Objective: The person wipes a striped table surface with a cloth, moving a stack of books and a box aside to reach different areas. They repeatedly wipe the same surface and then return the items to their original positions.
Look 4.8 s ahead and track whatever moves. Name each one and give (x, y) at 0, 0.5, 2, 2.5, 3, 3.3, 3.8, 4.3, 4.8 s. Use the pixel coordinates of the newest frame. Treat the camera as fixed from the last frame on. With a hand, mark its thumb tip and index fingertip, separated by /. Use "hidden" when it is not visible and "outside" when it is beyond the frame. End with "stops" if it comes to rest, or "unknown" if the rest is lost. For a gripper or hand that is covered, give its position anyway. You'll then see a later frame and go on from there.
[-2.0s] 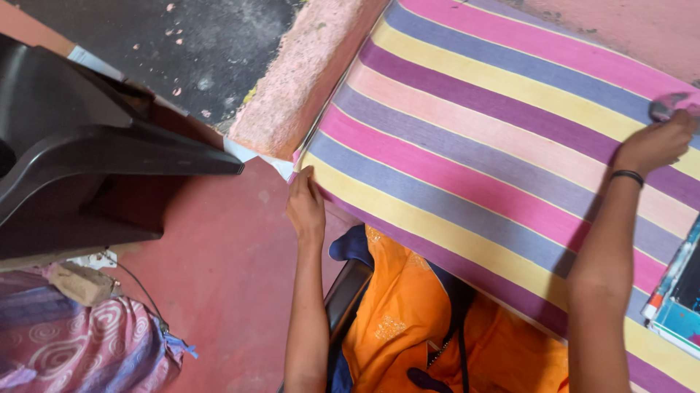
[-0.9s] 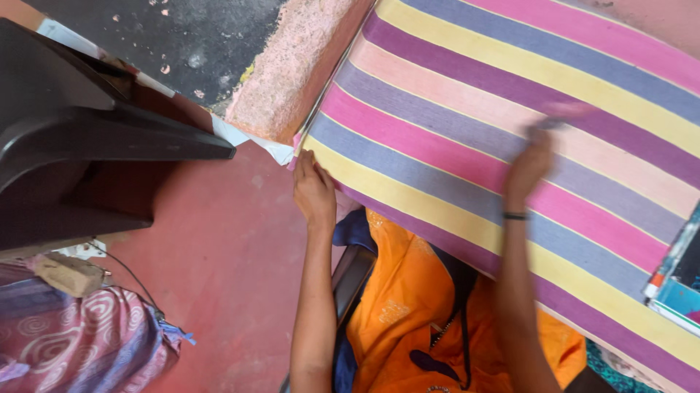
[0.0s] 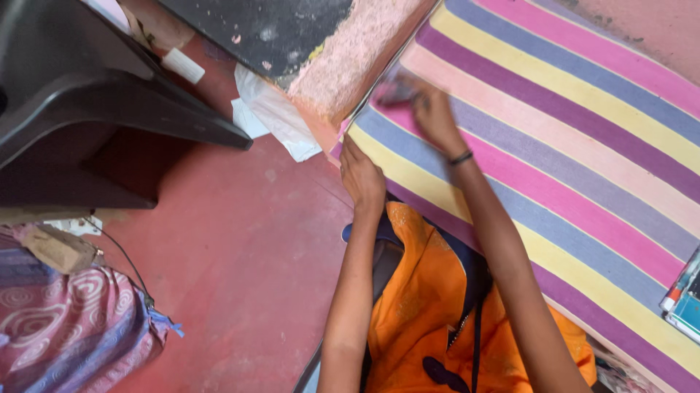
pink and grey checked cloth: (394, 92) (378, 142) (645, 257) (381, 175) (685, 266) (558, 192) (484, 214) (452, 137) (389, 148)
left hand: (366, 157)/(346, 133) (347, 148)/(341, 138) (350, 142)/(346, 135) (343, 147)/(337, 143) (344, 143)/(339, 142) (349, 142)/(336, 130) (359, 150)/(351, 142) stops
right hand: (418, 99)/(400, 84) (411, 146)/(393, 133) (617, 252)/(628, 243) (373, 197)/(367, 182) (669, 274)/(698, 261) (518, 222)/(526, 200) (516, 246)/(515, 230) (449, 178)/(447, 153) (389, 190)/(378, 173)

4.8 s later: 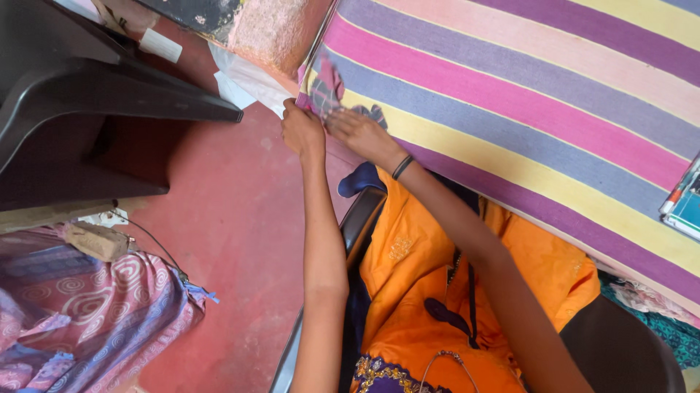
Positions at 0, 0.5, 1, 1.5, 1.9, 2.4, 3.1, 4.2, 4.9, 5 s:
pink and grey checked cloth: (331, 93) (582, 123) (607, 187) (622, 204) (622, 204) (622, 204) (655, 240) (589, 236) stops
stack of notebooks: (684, 202) (684, 202) (684, 202) (684, 202) (684, 202) (684, 202) (684, 202) outside (669, 95) (635, 85)
left hand: (305, 107)/(293, 102) (309, 106)/(296, 103) (320, 118)/(288, 111) (321, 121)/(282, 112) (318, 113)/(277, 108) (431, 92)/(402, 77) (656, 270)/(664, 245) outside (532, 120)/(541, 88) (513, 114)/(517, 82)
right hand: (341, 137)/(327, 122) (583, 176)/(594, 153) (558, 215)/(593, 193) outside outside outside outside outside (626, 125)/(661, 124) (601, 119)/(637, 116)

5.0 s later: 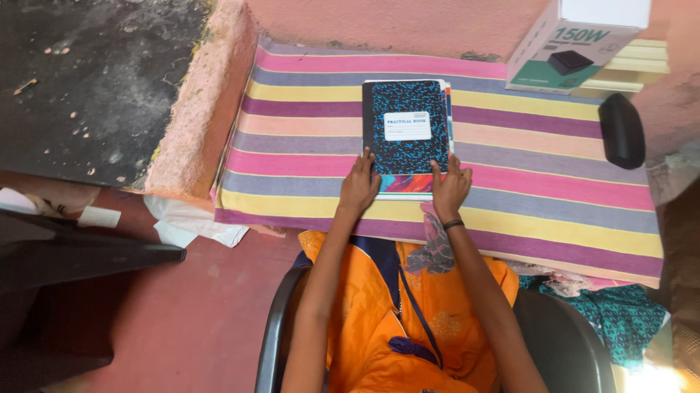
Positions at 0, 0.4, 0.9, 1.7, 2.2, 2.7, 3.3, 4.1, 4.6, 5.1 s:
stack of notebooks: (407, 138) (348, 125) (292, 125) (293, 117) (305, 125) stops
left hand: (376, 175)/(371, 155) (321, 160)/(310, 145) (268, 152)/(258, 150) (273, 146)/(242, 153) (272, 146)/(243, 158) (268, 143)/(244, 156) (270, 144)/(245, 156) (270, 148)/(245, 161) (265, 151)/(247, 159) (264, 151)/(248, 158)
right hand: (431, 163)/(452, 156) (368, 159)/(390, 142) (315, 166)/(334, 143) (315, 160)/(330, 134) (302, 79)/(312, 59) (277, 81)/(294, 55) (278, 78)/(291, 58) (291, 113)/(302, 87) (311, 90)/(328, 69) (316, 87)/(330, 68)

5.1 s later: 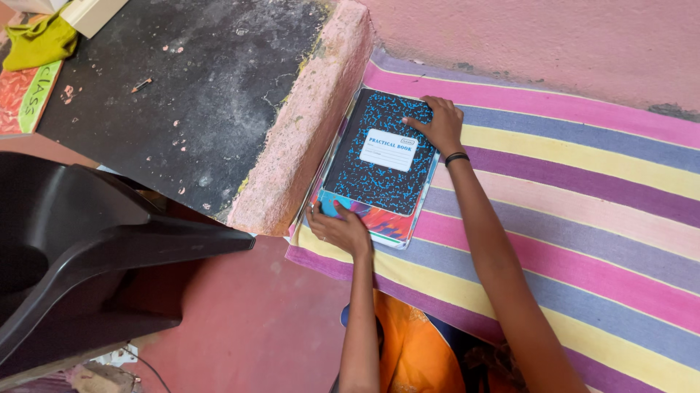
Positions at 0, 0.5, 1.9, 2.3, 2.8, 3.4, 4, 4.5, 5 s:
white and green 150W charger box: outside outside (542, 72) (457, 76) (402, 79) (391, 76) (388, 74) (396, 68) (407, 53)
left hand: (335, 199)/(318, 203) (328, 201)/(317, 204) (332, 208)/(325, 205) (336, 210)/(330, 206) stops
right hand: (402, 122)/(423, 98) (476, 109)/(497, 84) (555, 78)/(600, 37) (489, 60)/(516, 28) (437, 60)/(455, 33) (424, 55)/(438, 23) (418, 56)/(427, 35) (426, 53)/(435, 42) (426, 77)/(454, 42)

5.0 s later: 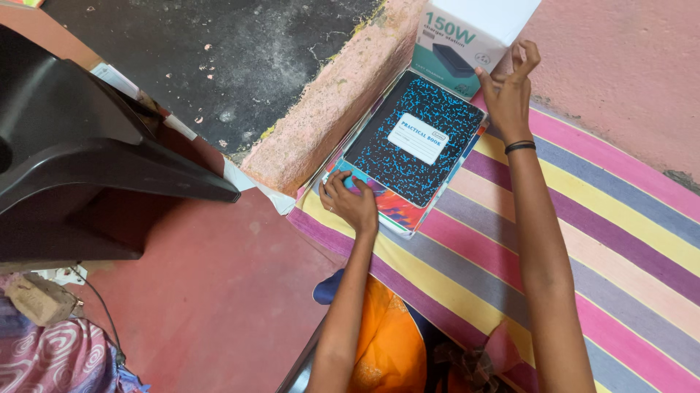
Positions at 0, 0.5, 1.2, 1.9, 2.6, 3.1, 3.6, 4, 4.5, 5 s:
white and green 150W charger box: (470, 42) (464, 43) (466, 50) (469, 56) (475, 56) stops
left hand: (356, 181)/(348, 174) (359, 183)/(350, 178) (359, 183)/(350, 179) (359, 182)/(349, 180) (358, 182)/(347, 180) (357, 181)/(344, 181) (343, 177)/(333, 178) (333, 186)/(326, 181) (340, 184)/(337, 185) (347, 179)/(342, 179)
right hand: (482, 73)/(524, 44) (483, 115)/(528, 92) (458, 100)/(502, 60) (455, 104)/(499, 67) (455, 115)/(505, 83) (552, 150)/(580, 144) outside outside outside outside

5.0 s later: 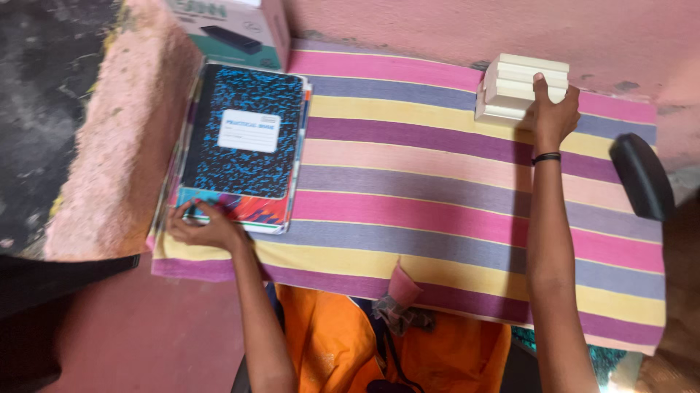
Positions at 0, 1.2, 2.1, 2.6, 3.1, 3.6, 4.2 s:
stack of cream boxes: (522, 91) (358, 51) (349, 48) (348, 48) (340, 51) stops
left hand: (197, 204)/(192, 206) (203, 199)/(194, 202) (208, 196)/(201, 200) stops
right hand: (537, 77)/(560, 85) (355, 86)/(393, 46) (348, 80)/(381, 56) (344, 88)/(380, 44) (339, 85)/(368, 43) (341, 85)/(373, 47) (335, 80)/(359, 49)

